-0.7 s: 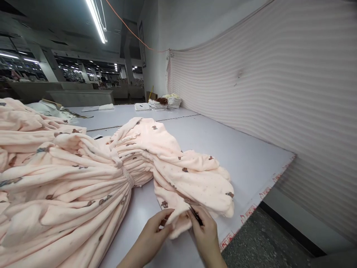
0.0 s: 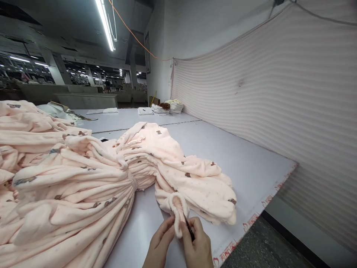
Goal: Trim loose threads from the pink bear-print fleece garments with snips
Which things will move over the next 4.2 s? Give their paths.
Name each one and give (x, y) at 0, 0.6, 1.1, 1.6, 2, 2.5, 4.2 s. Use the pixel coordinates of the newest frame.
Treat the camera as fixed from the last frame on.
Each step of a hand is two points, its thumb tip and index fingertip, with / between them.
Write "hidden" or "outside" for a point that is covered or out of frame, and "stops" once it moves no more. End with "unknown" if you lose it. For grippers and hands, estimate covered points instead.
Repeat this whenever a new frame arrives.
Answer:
black thread snips: (189, 228) (180, 209) (179, 212) (179, 216) (184, 215) (184, 213) (243, 212)
tied bundle of pink bear-print fleece garments: (135, 179) (134, 179) (133, 173) (129, 174) (131, 175) (132, 174) (146, 176)
left hand: (176, 223)/(178, 216) (162, 214)/(171, 209) (162, 203)/(173, 203) (162, 205)/(171, 208) (164, 205)/(174, 206) (166, 200)/(178, 203) (215, 246)/(211, 218)
right hand: (182, 223)/(182, 231) (177, 210)/(177, 211) (176, 215)/(174, 206) (172, 214)/(171, 210) (176, 212)/(174, 212) (178, 212)/(175, 209) (235, 207)/(230, 214)

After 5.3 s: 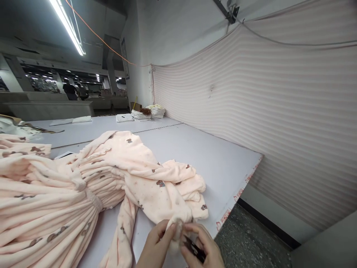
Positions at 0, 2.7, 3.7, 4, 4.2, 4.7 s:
black thread snips: (194, 249) (187, 248) (170, 253) (172, 250) (174, 251) (194, 228)
tied bundle of pink bear-print fleece garments: (103, 195) (101, 198) (96, 199) (98, 198) (98, 198) (102, 197)
right hand: (185, 239)/(186, 228) (179, 243)/(177, 246) (167, 254)/(163, 245) (167, 253)/(162, 247) (170, 250)/(167, 246) (187, 223)/(183, 224)

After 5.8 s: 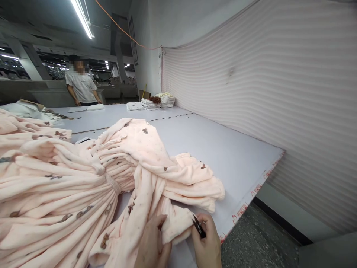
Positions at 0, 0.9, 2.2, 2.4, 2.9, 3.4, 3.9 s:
black thread snips: (199, 226) (192, 221) (232, 192) (229, 202) (216, 229) (219, 227) (212, 217)
tied bundle of pink bear-print fleece garments: (119, 183) (121, 181) (131, 179) (132, 179) (130, 182) stops
left hand: (165, 237)/(165, 218) (173, 213)/(180, 211) (183, 184)/(184, 182) (203, 208)/(201, 199) (196, 222)/(195, 210) (194, 223)/(194, 213) (198, 211)/(204, 224)
right hand: (196, 223)/(195, 221) (185, 220)/(180, 216) (223, 190)/(219, 191) (222, 198)/(217, 202) (217, 230)/(212, 219) (218, 225)/(211, 219) (211, 217)/(211, 217)

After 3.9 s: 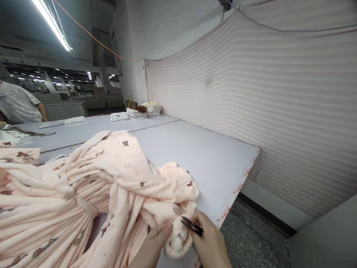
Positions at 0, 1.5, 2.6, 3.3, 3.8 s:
black thread snips: (192, 226) (191, 215) (186, 217) (184, 230) (196, 204)
left hand: (175, 222)/(182, 235) (175, 244)/(173, 220) (167, 232)/(172, 235) (160, 224)/(166, 227) (165, 210)/(168, 201)
right hand: (191, 226)/(191, 226) (184, 210)/(187, 220) (184, 218)/(183, 217) (180, 229)/(174, 228) (189, 205)/(190, 204)

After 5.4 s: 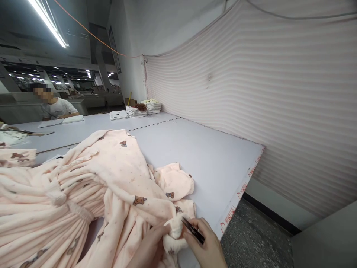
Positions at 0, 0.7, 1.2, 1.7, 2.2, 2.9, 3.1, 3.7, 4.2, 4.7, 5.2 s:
black thread snips: (193, 230) (198, 233) (197, 211) (194, 213) (190, 225) (190, 227) (192, 226) (201, 200) (199, 216) (195, 220) (195, 216)
left hand: (172, 223)/(181, 222) (175, 237)/(175, 243) (182, 236)/(178, 222) (176, 228)/(179, 228) (172, 224)/(177, 219) (173, 226)/(178, 222) (173, 227)/(176, 227) (182, 230)/(177, 207) (179, 224)/(175, 210) (175, 228)/(175, 216) (175, 219)/(178, 215)
right hand: (186, 229)/(186, 228) (193, 228)/(190, 224) (191, 210)/(190, 213) (194, 214)/(194, 213) (184, 227)/(179, 219) (184, 228)/(180, 222) (188, 221)/(184, 220) (193, 199)/(191, 200) (194, 214)/(193, 214) (189, 218)/(186, 216) (192, 217)/(191, 215)

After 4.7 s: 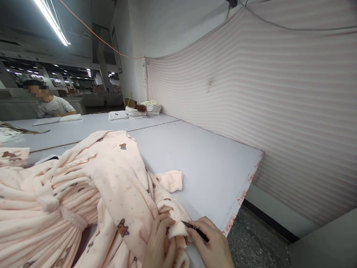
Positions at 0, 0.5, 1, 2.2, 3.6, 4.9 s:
black thread snips: (196, 231) (195, 225) (187, 234) (189, 241) (189, 242) (194, 202)
left hand: (174, 239)/(175, 226) (175, 230)/(178, 225) (170, 222)/(179, 223) (170, 225)/(180, 227) (162, 238)/(165, 227) unknown
right hand: (190, 229)/(187, 225) (193, 227)/(191, 225) (186, 235)/(180, 224) (185, 242)/(181, 235) (183, 245)/(181, 233) (186, 199)/(187, 209)

